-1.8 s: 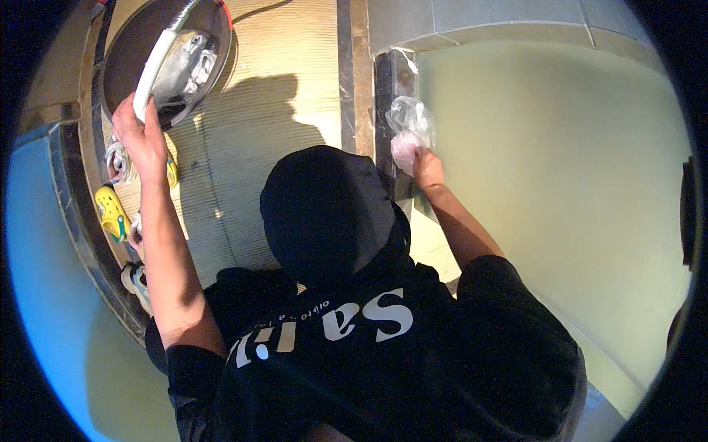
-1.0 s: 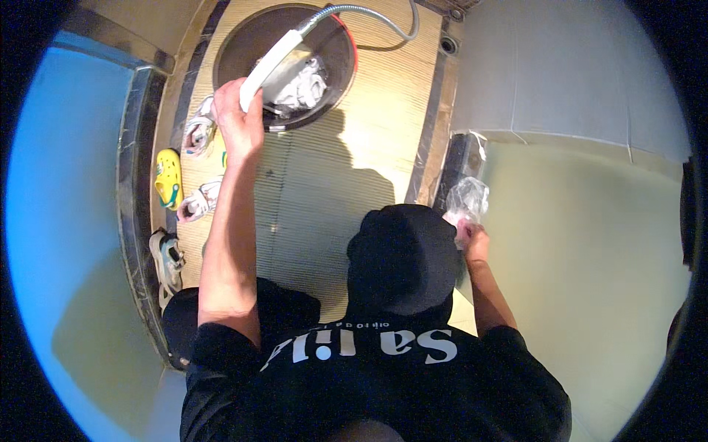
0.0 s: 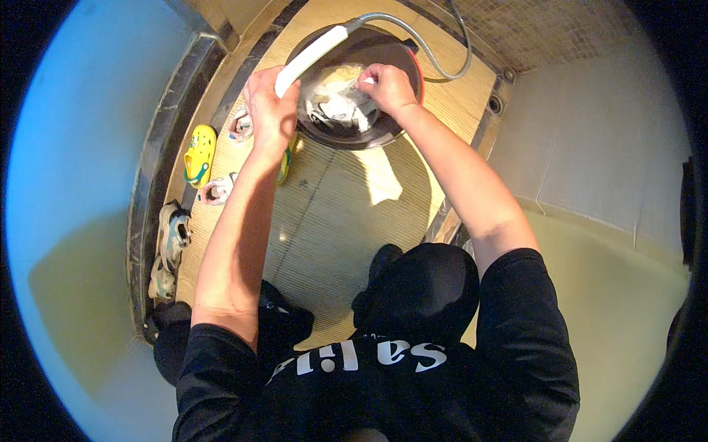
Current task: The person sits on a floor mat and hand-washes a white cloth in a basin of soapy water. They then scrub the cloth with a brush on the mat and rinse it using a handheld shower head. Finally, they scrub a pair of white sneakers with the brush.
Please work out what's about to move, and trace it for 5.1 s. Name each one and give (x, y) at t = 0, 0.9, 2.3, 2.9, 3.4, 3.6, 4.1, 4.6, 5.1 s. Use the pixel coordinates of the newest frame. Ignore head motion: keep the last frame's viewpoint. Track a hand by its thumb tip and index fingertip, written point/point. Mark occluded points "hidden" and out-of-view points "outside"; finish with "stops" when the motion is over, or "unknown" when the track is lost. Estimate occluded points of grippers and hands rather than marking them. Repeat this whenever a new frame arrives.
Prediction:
white handheld shower head: (309, 59) (308, 64) (307, 74) (315, 78) (308, 84) (311, 83) (308, 83) (316, 80) (318, 80)
white and yellow cloth: (341, 102) (337, 104) (337, 108) (338, 115) (339, 112) (336, 120) (334, 116) (354, 110) (334, 119)
left hand: (295, 82)/(285, 71) (297, 92)/(287, 82) (299, 105)/(286, 94) (307, 102)/(293, 93) (301, 112)/(289, 104) (304, 111)/(293, 103) (302, 112)/(291, 105) (309, 106)/(298, 98) (313, 106)/(300, 99)
right hand: (359, 89)/(359, 79) (335, 121)/(339, 89) (318, 124)/(319, 114) (328, 145)/(317, 113) (338, 135)/(342, 99) (338, 148)/(320, 123) (322, 147)/(316, 114) (344, 87)/(351, 90) (337, 135)/(333, 125)

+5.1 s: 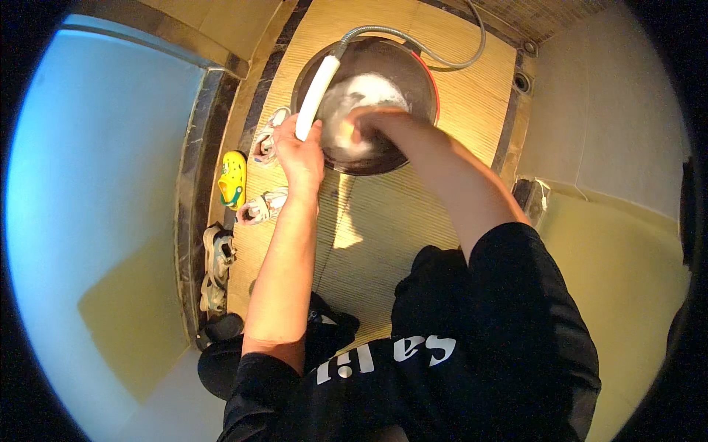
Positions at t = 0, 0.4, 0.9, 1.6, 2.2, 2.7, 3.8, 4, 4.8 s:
white handheld shower head: (316, 95) (311, 98) (313, 95) (314, 98) (256, 121) (258, 148) (266, 147) (264, 150) (283, 150)
white and yellow cloth: (354, 126) (356, 124) (411, 103) (394, 105) (345, 129) (349, 129) (379, 113) (383, 168) (334, 209)
left hand: (318, 122)/(305, 117) (312, 124)/(300, 119) (315, 123)/(302, 118) (315, 128)/(304, 120) (261, 145)/(251, 142) (272, 167)/(267, 167) (276, 168)/(270, 165) (275, 171)/(269, 169) (296, 174)/(285, 174)
right hand: (359, 142)/(355, 132) (344, 146)/(342, 122) (407, 89)/(401, 75) (388, 98)/(387, 82) (350, 137)/(343, 124) (362, 142)/(354, 127) (393, 103)/(373, 84) (412, 170)/(382, 135) (407, 138)/(392, 148)

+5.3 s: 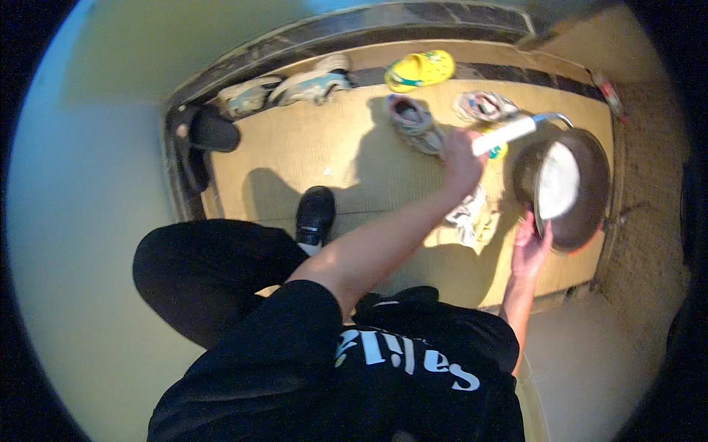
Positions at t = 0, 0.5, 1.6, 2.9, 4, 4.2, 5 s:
white handheld shower head: (501, 136) (501, 140) (524, 128) (521, 129) (510, 138) (519, 146) (513, 144)
beige sneaker with dark toe: (313, 82) (313, 82) (384, 51) (454, 76) stops
beige sneaker with dark toe: (249, 95) (249, 95) (249, 95) (249, 95) (386, 107) (382, 100) (373, 106)
left hand: (483, 155)/(478, 143) (486, 170)/(480, 143) (361, 59)/(358, 41) (333, 63)/(324, 63) (391, 84)/(389, 81) (386, 80)/(386, 74) (364, 74)/(351, 64)
right hand: (548, 224)/(536, 209) (493, 129)/(490, 133) (529, 104)/(523, 115) (536, 106)/(529, 120) (520, 110)/(515, 125) (533, 118)/(525, 133) (525, 116)/(516, 130)

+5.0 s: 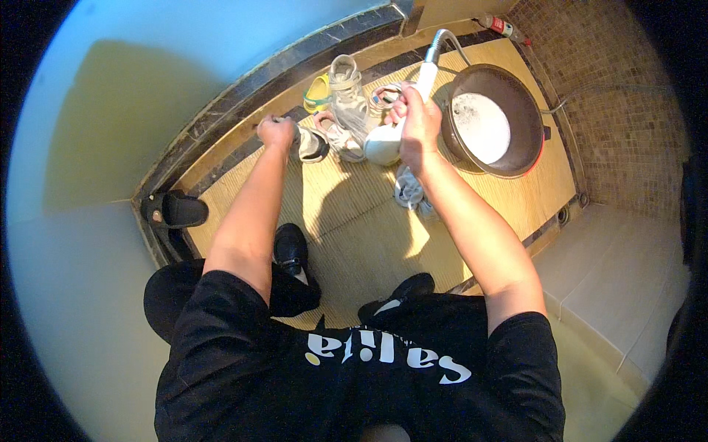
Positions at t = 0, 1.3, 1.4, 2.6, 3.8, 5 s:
white handheld shower head: (407, 110) (375, 119) (363, 118) (362, 122) (358, 113) outside
left hand: (286, 119)/(274, 116) (359, 129)/(368, 128) (355, 123)/(367, 122) (367, 74)/(367, 85) (382, 43)/(377, 59) outside
right hand: (404, 85)/(404, 99) (365, 125)/(369, 124) (362, 128)/(368, 124) (363, 126)/(359, 127) (346, 130)/(339, 135) unknown

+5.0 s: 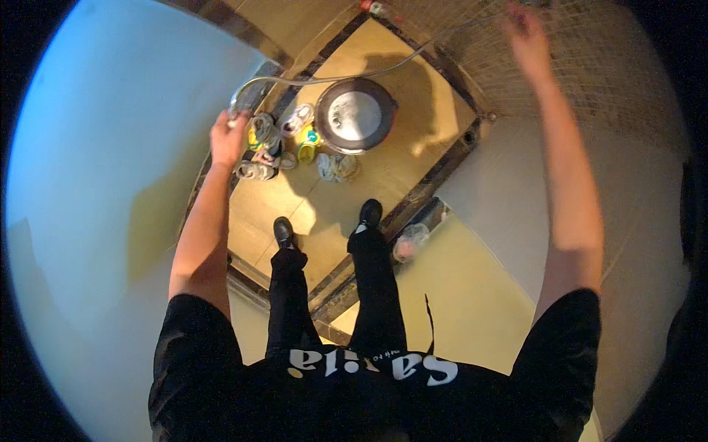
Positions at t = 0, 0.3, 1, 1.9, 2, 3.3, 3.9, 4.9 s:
white handheld shower head: (234, 130) (252, 142) (266, 146) hidden hidden hidden hidden hidden
white scrub brush: hidden hidden hidden hidden hidden (575, 303) (575, 303) (583, 260)
left hand: (244, 117)/(238, 119) (270, 128)/(269, 119) (271, 154)/(265, 145) (325, 299)/(333, 307) (330, 309)/(336, 314) (393, 425)/(387, 422) (456, 411)/(448, 408) (546, 257)/(548, 244)
right hand: (497, 25)/(502, 14) (409, 183)/(410, 182) (395, 231)/(396, 230) (295, 330)/(310, 321) (299, 336)/(314, 329) (370, 428)/(394, 426) (441, 409)/(451, 407) (491, 369)/(496, 365)

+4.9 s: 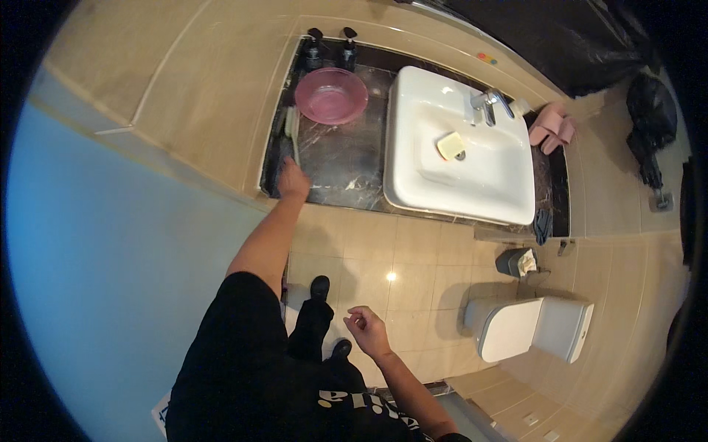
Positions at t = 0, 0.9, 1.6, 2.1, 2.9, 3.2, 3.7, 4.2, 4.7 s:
white and yellow cloth: (197, 241) (197, 241) (197, 241) (197, 241) (197, 241) (197, 241) (199, 240) (208, 238) (211, 238)
white scrub brush: (293, 133) (287, 415) (163, 401) (130, 317) (144, 252) (170, 217) (180, 207) (194, 231) (199, 237)
left hand: (302, 172)/(292, 163) (323, 408)/(313, 400) (194, 396)/(194, 392) (155, 335)/(157, 332) (156, 264)/(157, 264) (179, 244)/(180, 243) (207, 245)/(202, 235) (207, 244)/(205, 242) (208, 245)/(206, 243)
right hand: (348, 318)/(352, 311) (293, 380)/(299, 380) (178, 382)/(185, 384) (153, 312)/(159, 315) (169, 260)/(172, 266) (185, 221)/(194, 222) (192, 203)/(197, 196) (210, 236)/(215, 239) (211, 242)/(218, 239)

